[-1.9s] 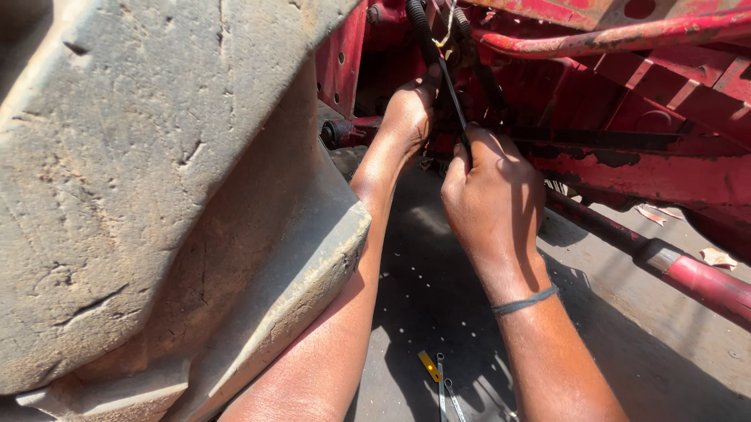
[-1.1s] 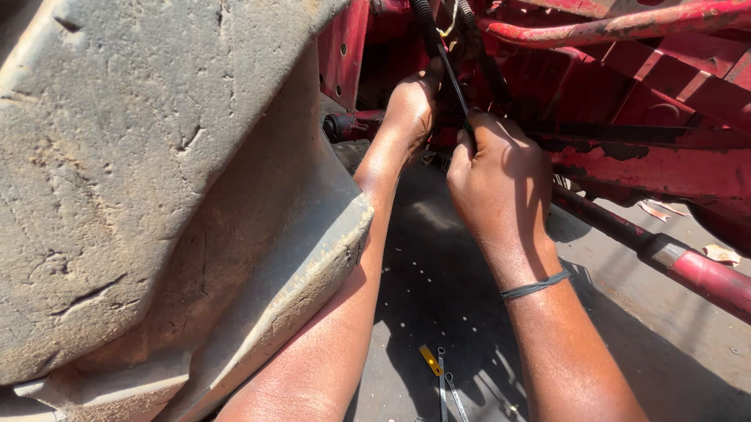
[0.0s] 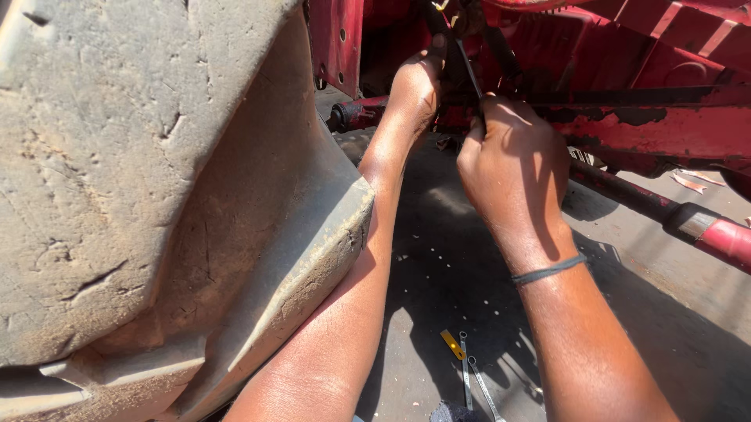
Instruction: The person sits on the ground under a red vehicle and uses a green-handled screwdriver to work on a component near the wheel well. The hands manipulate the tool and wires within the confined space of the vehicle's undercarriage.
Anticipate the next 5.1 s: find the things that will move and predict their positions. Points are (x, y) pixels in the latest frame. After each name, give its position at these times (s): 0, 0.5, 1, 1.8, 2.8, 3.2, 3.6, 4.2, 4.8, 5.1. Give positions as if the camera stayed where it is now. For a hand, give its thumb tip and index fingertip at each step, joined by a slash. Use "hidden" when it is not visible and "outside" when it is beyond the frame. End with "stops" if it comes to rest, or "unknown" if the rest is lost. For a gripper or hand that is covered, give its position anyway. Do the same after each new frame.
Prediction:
green-handled screwdriver: (479, 96) (482, 130) (488, 110) (480, 125) (475, 118) (474, 181) (475, 168) (475, 116) (471, 121) (466, 109)
left hand: (442, 25)/(466, 55) (444, 31)/(461, 46) (453, 35)/(468, 47) (444, 49)/(465, 62) (453, 44)/(475, 58) (456, 45)/(467, 71) (451, 43)/(472, 56) (447, 46)/(462, 51) (444, 41)/(464, 50) (442, 41)/(462, 53)
right hand: (477, 124)/(479, 119) (483, 154)/(493, 151) (495, 147)/(499, 127) (480, 143)/(489, 133) (493, 139)/(490, 147) (486, 221)/(494, 211) (482, 197)/(490, 190) (475, 146)/(485, 123) (470, 157)/(470, 122) (465, 156)/(467, 118)

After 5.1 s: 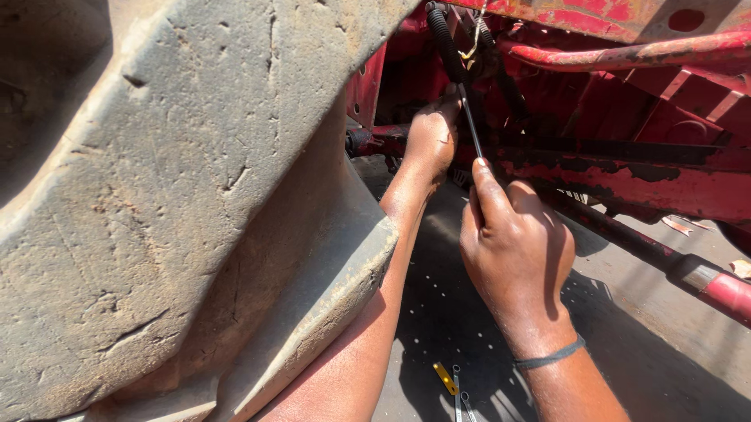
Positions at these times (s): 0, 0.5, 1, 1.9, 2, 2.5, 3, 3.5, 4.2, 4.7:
green-handled screwdriver: (479, 152) (479, 148) (484, 154) (486, 170) (487, 152) (491, 150) (504, 172) (495, 173) (482, 159) (497, 194)
left hand: (455, 84)/(473, 96) (454, 76)/(469, 107) (454, 81)/(472, 106) (463, 82)/(478, 105) (465, 83)/(479, 103) (464, 86)/(477, 105) (473, 90)/(481, 96) (472, 91)/(481, 96) (456, 85)/(472, 100) (467, 88)/(480, 98)
right hand: (475, 197)/(479, 161) (472, 179)/(477, 149) (476, 184)/(481, 154) (487, 195)/(497, 178) (488, 184)/(496, 167) (493, 176)/(507, 156) (506, 201)/(522, 182) (494, 197)/(506, 184) (485, 188)/(498, 166) (500, 221)/(511, 204)

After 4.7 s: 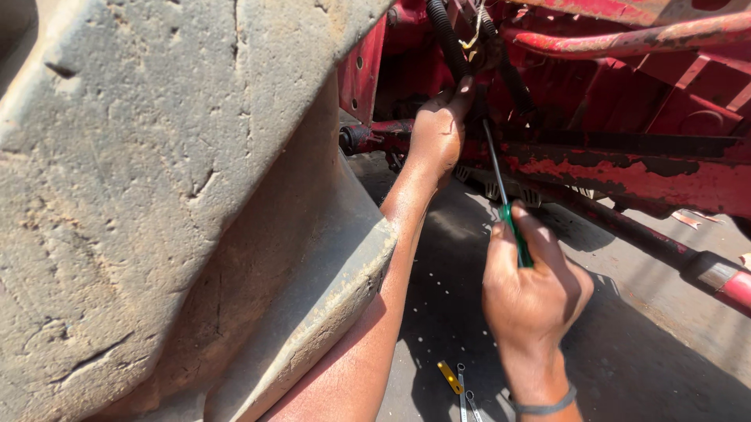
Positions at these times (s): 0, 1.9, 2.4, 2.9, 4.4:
green-handled screwdriver: (501, 191) hidden hidden hidden (490, 157)

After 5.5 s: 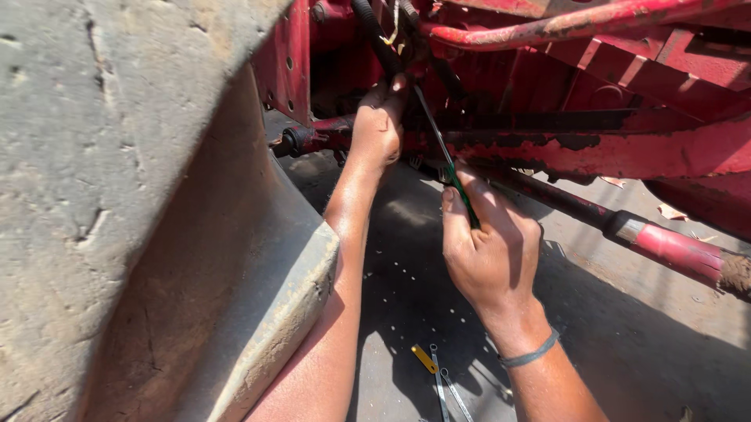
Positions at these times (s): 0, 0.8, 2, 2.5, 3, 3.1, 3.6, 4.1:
green-handled screwdriver: (447, 158) (437, 145) (429, 145) (426, 138) (427, 136) (423, 132) (428, 135) (431, 136)
left hand: (402, 71)/(414, 82) (400, 75)/(414, 75) (394, 74)/(411, 77) (391, 76)/(410, 78) (390, 75)/(405, 81) (393, 72)/(404, 76) (418, 79)/(420, 85) (427, 86)/(420, 92)
right hand: (454, 193)/(461, 168) (446, 184)/(453, 157) (430, 175)/(435, 146) (432, 182)/(437, 150) (429, 176)/(432, 143) (429, 178)/(431, 145) (430, 172)/(438, 141) (438, 169)/(441, 140)

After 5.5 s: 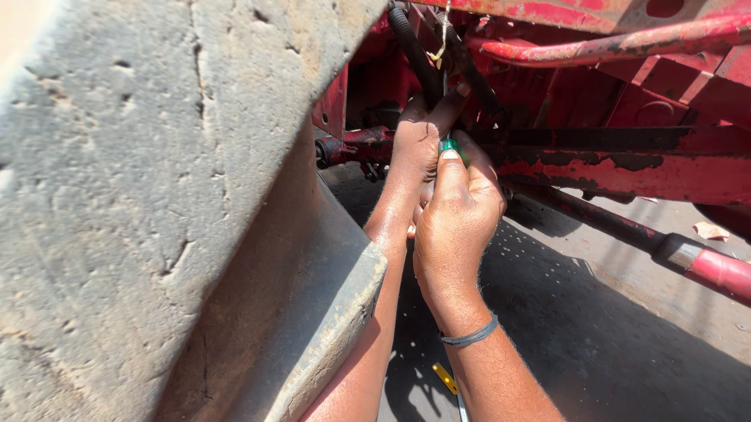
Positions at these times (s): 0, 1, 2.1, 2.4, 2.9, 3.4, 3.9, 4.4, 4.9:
green-handled screwdriver: (448, 138) (456, 161) (478, 185) (474, 179) (465, 157) (452, 147) (457, 161) (452, 156) (471, 171)
left hand: (462, 95)/(457, 103) (433, 88)/(447, 96) (430, 102)/(447, 99) (431, 93)/(447, 97) (429, 91)/(445, 90) (429, 94)/(445, 97) (430, 96)/(443, 99) (425, 89)/(446, 96) (415, 87)/(430, 101)
right hand: (450, 150)/(433, 141) (453, 205)/(465, 168) (486, 229)/(497, 205) (479, 210)/(486, 181) (470, 193)/(478, 166) (452, 173)/(460, 140) (456, 190)/(461, 159) (456, 202)/(460, 169) (469, 199)/(476, 168)

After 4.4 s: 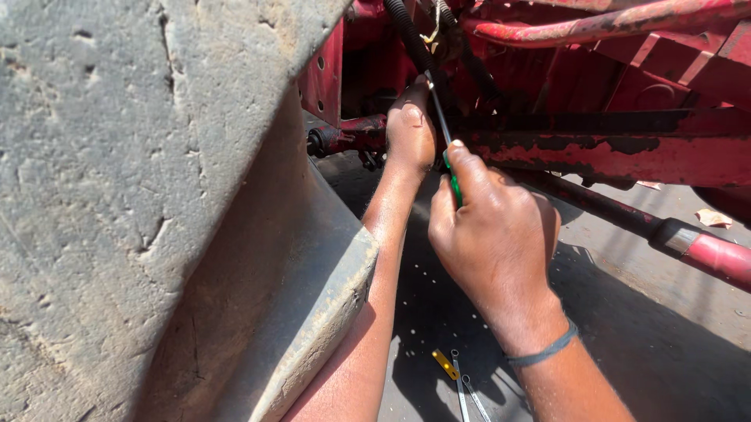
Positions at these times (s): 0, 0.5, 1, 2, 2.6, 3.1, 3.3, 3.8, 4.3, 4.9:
green-handled screwdriver: (447, 141) (466, 156) (465, 146) (462, 160) (460, 151) (459, 147) (453, 137) (463, 155) (469, 130) (460, 103)
left hand: (421, 75)/(442, 81) (411, 72)/(427, 87) (414, 71)/(432, 86) (422, 75)/(436, 72) (420, 76)/(439, 79) (418, 78)/(439, 85) (419, 79)/(440, 88) (419, 79)/(439, 91) (417, 70)/(440, 96) (419, 70)/(444, 89)
right hand: (451, 188)/(455, 154) (464, 183)/(471, 152) (467, 192)/(473, 165) (468, 196)/(475, 169) (462, 183)/(466, 154) (461, 180)/(463, 150) (457, 178)/(458, 146) (463, 183)/(464, 151) (473, 145)/(474, 124) (468, 141)/(472, 142)

